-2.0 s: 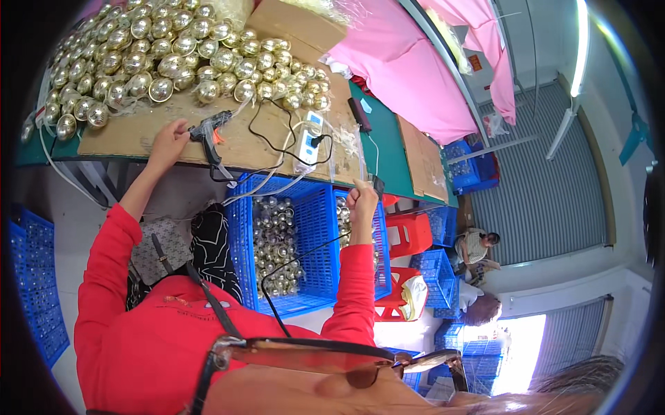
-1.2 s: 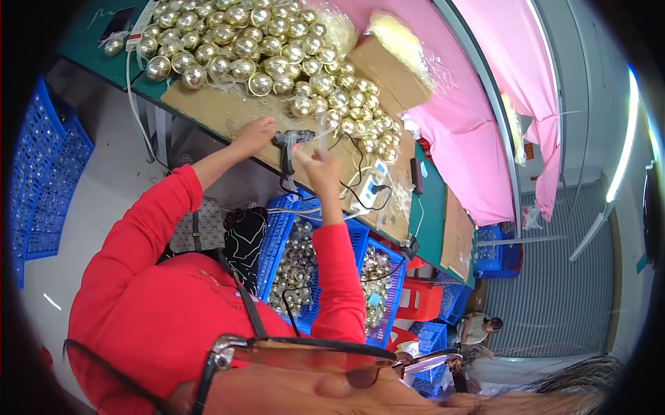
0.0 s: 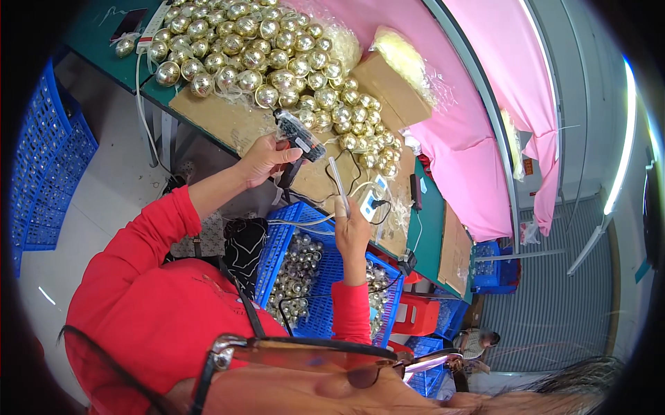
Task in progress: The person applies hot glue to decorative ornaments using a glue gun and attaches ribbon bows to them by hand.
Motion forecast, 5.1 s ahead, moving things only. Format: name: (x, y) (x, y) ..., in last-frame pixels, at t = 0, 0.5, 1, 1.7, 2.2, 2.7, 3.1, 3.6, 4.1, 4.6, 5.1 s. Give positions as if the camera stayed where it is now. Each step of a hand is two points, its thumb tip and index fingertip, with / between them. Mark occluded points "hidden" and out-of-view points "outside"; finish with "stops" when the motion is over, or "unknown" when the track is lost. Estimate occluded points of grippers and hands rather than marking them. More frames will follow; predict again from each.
black hot glue gun: (297, 139) (295, 144) (296, 154) (300, 161) (299, 166) (308, 164) (334, 175) (348, 182) (344, 174) (335, 166) (365, 175)
long translucent glue stick: (341, 191) (336, 200) (335, 208) (334, 214) (332, 218) (355, 233) (361, 239) (365, 243) (357, 239) (348, 241) (355, 255)
gold ball ornament: hidden hidden hidden hidden hidden (295, 144) (295, 144) (304, 145) (305, 151) (307, 176) (323, 166)
left hand: (298, 152)/(302, 142) (297, 156)/(298, 143) (298, 171)/(302, 152) (301, 180)/(306, 160) (300, 187)/(307, 166) (309, 178)/(313, 169) (311, 179)/(320, 166) (297, 163)/(310, 137) (302, 174)/(315, 134) (295, 202)/(311, 167) (279, 156)/(297, 117)
right hand: (339, 202)/(344, 198) (336, 205)/(343, 202) (331, 210)/(338, 202) (324, 208)/(326, 202) (322, 211)/(320, 208) (292, 202)/(299, 190) (316, 187)/(318, 184) (333, 186)/(338, 180) (329, 172)/(329, 170) (329, 189)/(320, 160) (326, 183)/(346, 159)

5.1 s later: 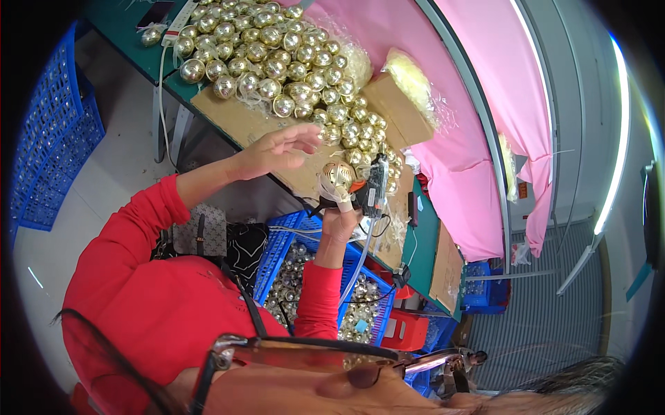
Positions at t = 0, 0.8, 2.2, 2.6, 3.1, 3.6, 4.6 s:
black hot glue gun: (374, 189) (366, 188) (342, 182) (337, 182) (336, 184) (334, 185) (327, 189)
gold ball ornament: (337, 177) (333, 177) (315, 184) (304, 190) (300, 188) (298, 195) (293, 199)
left hand: (300, 164)/(319, 130) (315, 197)/(330, 159) (298, 159)/(312, 154) (298, 156)/(311, 148) (294, 152)/(306, 144) (289, 150)/(301, 142) (271, 155)/(282, 147)
right hand: (339, 193)/(357, 173) (319, 188)/(349, 170) (340, 192)/(322, 176) (328, 189)/(315, 176) (308, 190)/(317, 177) (308, 197)/(319, 183) (293, 202)/(310, 189)

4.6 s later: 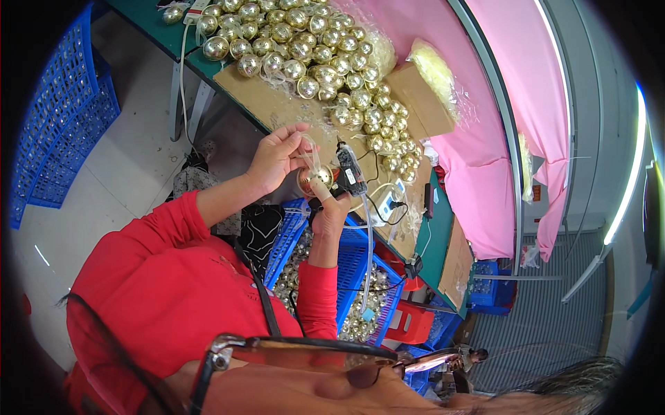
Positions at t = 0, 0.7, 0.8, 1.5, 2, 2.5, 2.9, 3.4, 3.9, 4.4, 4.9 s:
black hot glue gun: (349, 171) (345, 156) (340, 152) (344, 156) (336, 189) (333, 196) (324, 200) (319, 200) stops
long translucent glue stick: (371, 244) (376, 236) (374, 234) (363, 240) (364, 257) (368, 265) (367, 268) (363, 265) stops
gold ball ornament: (315, 179) (312, 168) (313, 167) (303, 168) (300, 165) (293, 160) (288, 156) (287, 157) (285, 157) (285, 160) (284, 163)
left hand: (295, 134)/(306, 127) (306, 194)/(318, 146) (308, 179)/(318, 140) (298, 148)/(313, 153) (298, 143)/(310, 148) (294, 139)/(303, 146) (292, 135)/(300, 143) (292, 137)/(301, 143) (292, 138)/(300, 143) (290, 142)/(297, 147) (290, 145)/(296, 148)
right hand: (315, 182)/(331, 171) (303, 174)/(329, 154) (300, 171)/(325, 150) (322, 160)/(327, 154) (320, 195)/(313, 190) (319, 200)/(311, 203) (311, 204)/(309, 202) (307, 203)/(306, 205) (303, 204)/(305, 202) (301, 208)/(305, 202) (300, 208)/(307, 196)

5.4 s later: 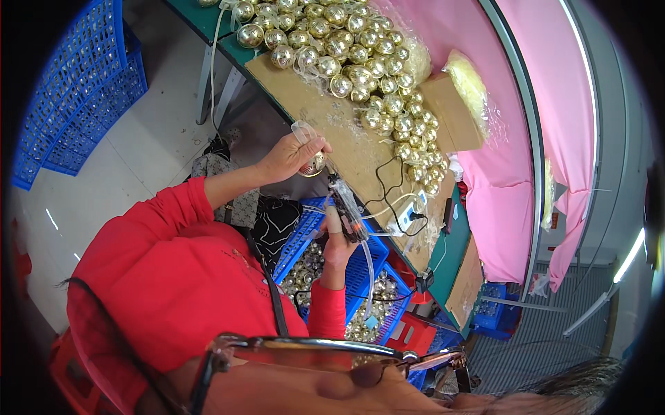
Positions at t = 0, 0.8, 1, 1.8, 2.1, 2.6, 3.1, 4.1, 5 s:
black hot glue gun: (347, 209) (380, 198) (382, 195) (357, 149) stops
long translucent glue stick: (371, 278) (381, 276) (375, 274) (301, 137) (289, 138) stops
gold ball ornament: (311, 162) (300, 148) (299, 146) (296, 133) (296, 128) (325, 145) (333, 148) (342, 184) (323, 176)
sheer ribbon bow: hidden hidden hidden hidden hidden (426, 234) (425, 221) (369, 178) (355, 164)
left hand: (319, 142)/(324, 151) (304, 126)/(310, 136) (305, 126)/(311, 135) (300, 113)/(307, 123) (298, 108)/(305, 116) (332, 124)/(332, 132) (340, 129)/(340, 138) (362, 164)/(363, 179) (340, 155)/(348, 165)
right hand: (326, 212)/(331, 202) (361, 202)/(363, 199) (363, 199)/(367, 197) (347, 151)/(358, 159) (375, 174)/(385, 170) (425, 242)/(429, 237) (420, 228)/(424, 225) (382, 178)/(378, 174) (347, 171)/(352, 165)

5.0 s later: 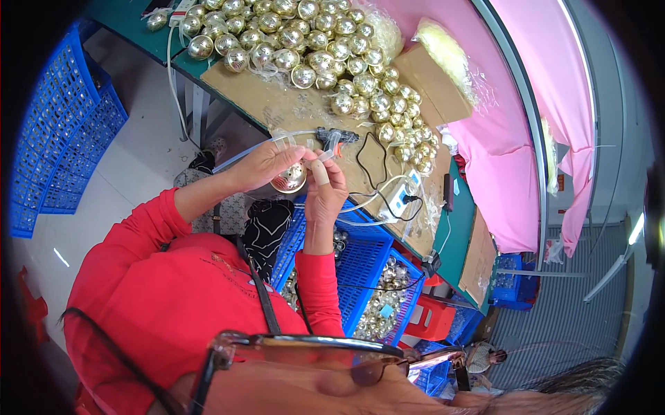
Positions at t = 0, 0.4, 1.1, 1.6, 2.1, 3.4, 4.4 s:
gold ball ornament: (288, 175) (284, 173) (285, 178) (281, 181) (278, 185) (271, 186) (279, 180)
sheer ribbon bow: (323, 157) (326, 165) (288, 176) (286, 175) (283, 177) (280, 178) (276, 173)
left hand: (300, 150)/(314, 159) (291, 148)/(305, 154) (295, 154)/(304, 167) (290, 161)/(299, 172) (286, 155)/(299, 177) (261, 187)/(300, 158) (271, 187)/(296, 149)
right hand: (317, 165)/(322, 157) (333, 172)/(335, 167) (300, 185)/(301, 179) (297, 180)/(300, 174) (290, 183)/(293, 181) (295, 186)/(305, 162) (261, 191)/(293, 159)

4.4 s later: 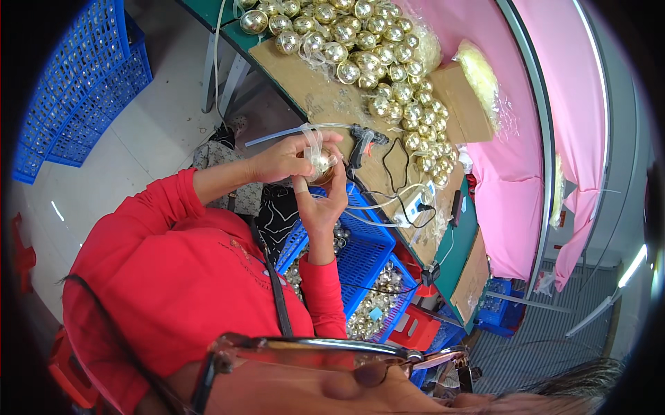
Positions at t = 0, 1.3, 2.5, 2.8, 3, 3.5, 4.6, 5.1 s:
gold ball ornament: (318, 166) (308, 163) (312, 154) (312, 153) (311, 152) (309, 156) (309, 175) (304, 175)
sheer ribbon bow: (317, 159) (311, 150) (309, 142) (309, 141) (308, 141) (308, 147) (310, 172) (306, 171)
left hand: (311, 171)/(338, 140) (296, 181)/(332, 141) (311, 155)/(328, 138) (311, 155)/(325, 134) (311, 161)/(324, 133) (307, 169)/(324, 140) (302, 199)/(320, 180) (290, 202)/(317, 184)
right hand: (298, 174)/(336, 149) (321, 163)/(327, 148) (309, 176)/(317, 175) (297, 176)/(302, 175) (297, 183)/(302, 181) (316, 180)/(309, 180) (317, 188)/(330, 163) (311, 183)/(324, 153)

